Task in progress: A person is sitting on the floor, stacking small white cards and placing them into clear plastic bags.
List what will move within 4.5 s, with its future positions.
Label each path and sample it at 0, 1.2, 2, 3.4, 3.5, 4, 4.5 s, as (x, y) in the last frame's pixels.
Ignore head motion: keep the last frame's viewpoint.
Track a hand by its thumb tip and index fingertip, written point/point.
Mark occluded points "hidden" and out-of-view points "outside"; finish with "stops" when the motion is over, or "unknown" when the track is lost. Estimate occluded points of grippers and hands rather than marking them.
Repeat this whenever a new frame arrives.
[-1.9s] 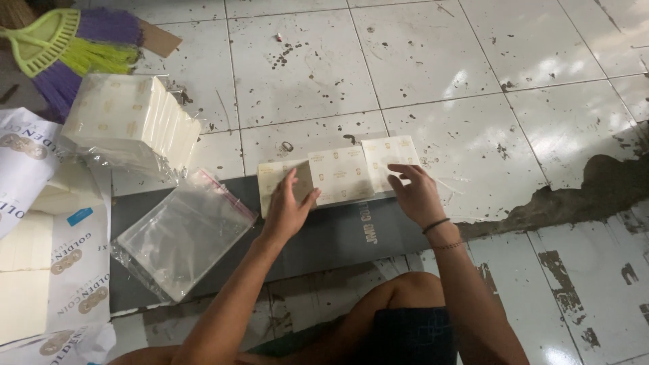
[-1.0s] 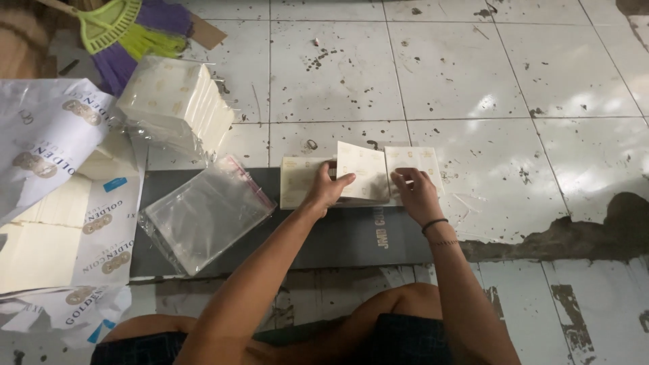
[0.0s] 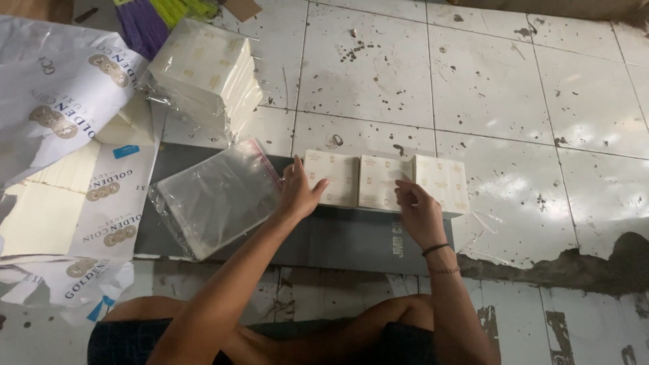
bunch of white gold-printed cards: (441, 185) (445, 183) (350, 172) (335, 173) stops
left hand: (326, 181)/(297, 161) (439, 181)/(424, 181) (337, 175)/(321, 165) (359, 213)/(351, 163) (376, 216)/(376, 165) (369, 215)/(371, 167) (346, 212)/(349, 162)
right hand: (403, 195)/(398, 183) (467, 192)/(466, 188) (371, 182)/(376, 179) (445, 187)/(460, 171) (426, 187)/(432, 167) (411, 193)/(417, 172) (362, 190)/(364, 174)

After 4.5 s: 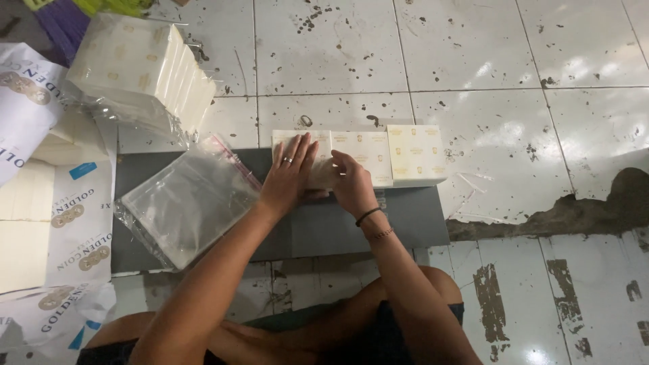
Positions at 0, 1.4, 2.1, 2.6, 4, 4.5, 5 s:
thin bunch of white gold-printed cards: (361, 157) (359, 160) (361, 158) (362, 155) (417, 154) stops
left hand: (323, 196)/(317, 143) (343, 200)/(344, 156) (348, 192)/(346, 152) (350, 193)/(344, 148) (387, 190)/(400, 158) (402, 190)/(399, 148) (397, 143)/(395, 122)
right hand: (335, 171)/(335, 153) (389, 170)/(391, 160) (388, 166)/(390, 162) (389, 160)/(393, 154) (433, 163)/(448, 153) (427, 163)/(446, 148) (424, 164)/(441, 147)

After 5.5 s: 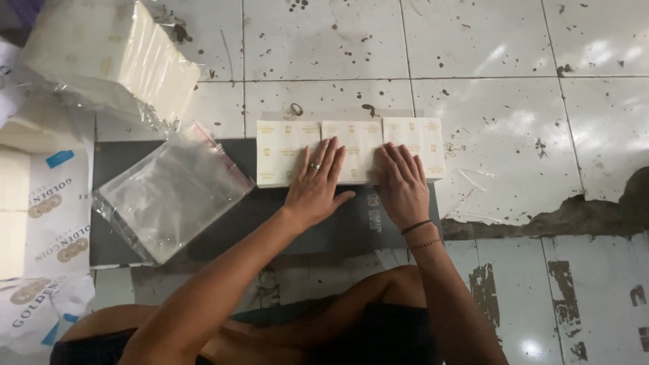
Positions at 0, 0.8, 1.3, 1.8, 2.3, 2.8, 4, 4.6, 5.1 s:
left hand: (357, 197)/(345, 149) (333, 194)/(321, 145) (346, 201)/(339, 150) (349, 204)/(342, 151) (345, 202)/(341, 150) (358, 208)/(348, 149) (382, 189)/(393, 149) (376, 186)/(392, 147) (382, 195)/(390, 140)
right hand: (378, 173)/(380, 150) (384, 167)/(385, 149) (379, 172)/(380, 149) (376, 171)/(380, 151) (382, 160)/(379, 153) (419, 155)/(429, 140) (413, 158)/(446, 135) (385, 171)/(385, 158) (383, 152)/(388, 151)

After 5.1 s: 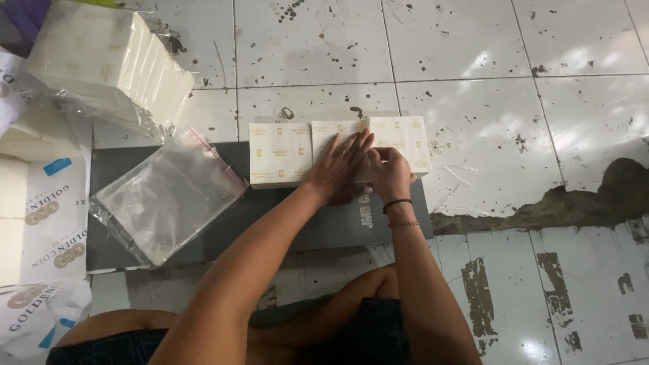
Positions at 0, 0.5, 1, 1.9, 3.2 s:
thin bunch of white gold-printed cards: (341, 149) (390, 141) (398, 146) stops
left hand: (370, 191)/(375, 138) (317, 171)/(307, 133) (371, 189)/(374, 151) (377, 193)/(381, 144) (301, 162)/(290, 130)
right hand: (369, 151)/(374, 151) (419, 150)/(424, 140) (429, 153)/(431, 143) (408, 149)/(412, 124) (366, 153)/(384, 136)

